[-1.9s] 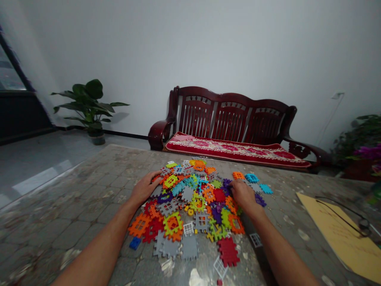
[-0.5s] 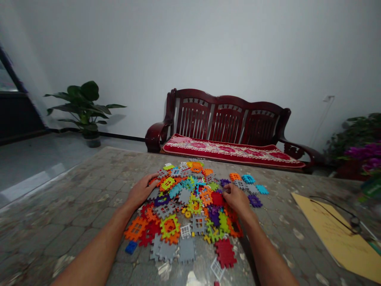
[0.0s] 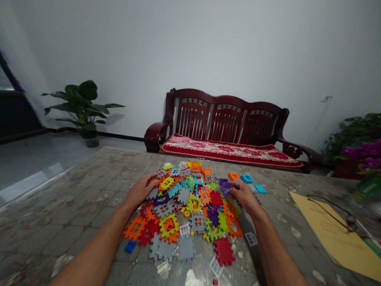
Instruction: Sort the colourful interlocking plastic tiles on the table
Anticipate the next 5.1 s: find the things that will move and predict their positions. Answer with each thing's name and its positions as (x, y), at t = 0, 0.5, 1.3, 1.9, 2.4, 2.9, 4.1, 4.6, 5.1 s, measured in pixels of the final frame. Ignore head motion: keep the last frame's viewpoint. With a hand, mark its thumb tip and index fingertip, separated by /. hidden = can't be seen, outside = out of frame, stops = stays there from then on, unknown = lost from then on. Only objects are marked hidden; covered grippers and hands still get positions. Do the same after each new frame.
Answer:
purple lattice tile: (225, 189) (216, 196) (216, 195) (246, 185) (251, 195) (252, 196) (255, 196) (254, 196) (247, 191)
right hand: (229, 190)/(225, 183) (221, 193)/(219, 189) (217, 201)/(217, 186) (238, 190)/(241, 180) (253, 199)/(257, 189) (255, 202)/(257, 191) (259, 203)/(259, 198) (259, 200)/(263, 192) unknown

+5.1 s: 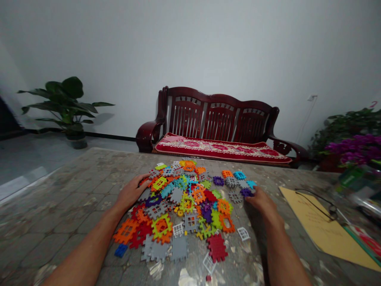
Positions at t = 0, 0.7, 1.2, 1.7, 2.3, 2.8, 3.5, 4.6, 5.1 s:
purple lattice tile: (239, 188) (228, 181) (217, 178) (215, 180) (217, 179) hidden hidden (219, 179) (219, 179)

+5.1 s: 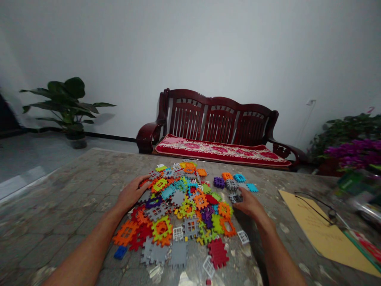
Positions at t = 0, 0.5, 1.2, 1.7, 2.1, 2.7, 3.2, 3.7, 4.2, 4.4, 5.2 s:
orange window tile: (201, 201) (201, 201) (201, 201) (201, 201) (201, 201) (201, 201) (201, 201) (201, 201) (201, 201) (201, 201) (204, 193)

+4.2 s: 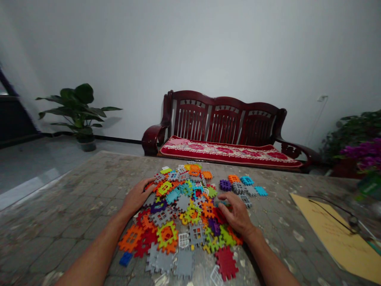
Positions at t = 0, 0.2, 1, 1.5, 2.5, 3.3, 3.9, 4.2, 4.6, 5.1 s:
orange window tile: (208, 209) (208, 209) (210, 199) (208, 200) (208, 197) (213, 191) (236, 173) (235, 175) stops
right hand: (221, 204)/(218, 201) (214, 211)/(211, 199) (210, 204)/(211, 189) (217, 212)/(205, 192) (213, 205)/(206, 187) (216, 200)/(213, 183) (238, 177)/(235, 167) (239, 180)/(234, 171) (239, 181)/(233, 171) (230, 179)/(226, 174)

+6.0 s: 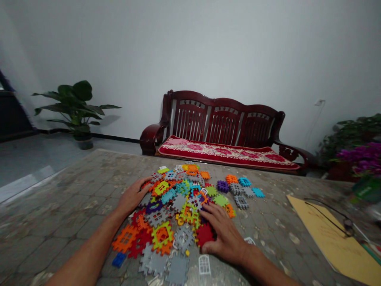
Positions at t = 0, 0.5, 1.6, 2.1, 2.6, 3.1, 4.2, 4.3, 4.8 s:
solid red tile: (205, 234) (192, 226) (195, 235) stops
right hand: (201, 255)/(200, 214) (184, 236)/(185, 208) (199, 187)/(190, 182) (201, 187)/(191, 181) (198, 181)/(193, 176) (195, 177)/(192, 175) (205, 192)/(205, 181) (203, 192)/(205, 180) (201, 191)/(203, 182)

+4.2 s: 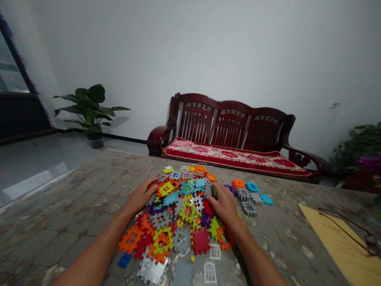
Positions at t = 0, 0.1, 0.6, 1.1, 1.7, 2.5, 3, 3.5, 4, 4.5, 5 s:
solid grey tile: (208, 190) (209, 189) (208, 190) (207, 188) (205, 190) (242, 193) (258, 194) (258, 195) stops
right hand: (210, 196)/(211, 184) (209, 195)/(211, 184) (206, 195)/(209, 185) (210, 196)/(209, 181) (212, 194)/(207, 186) (243, 181)/(242, 175) (263, 193)/(262, 189) unknown

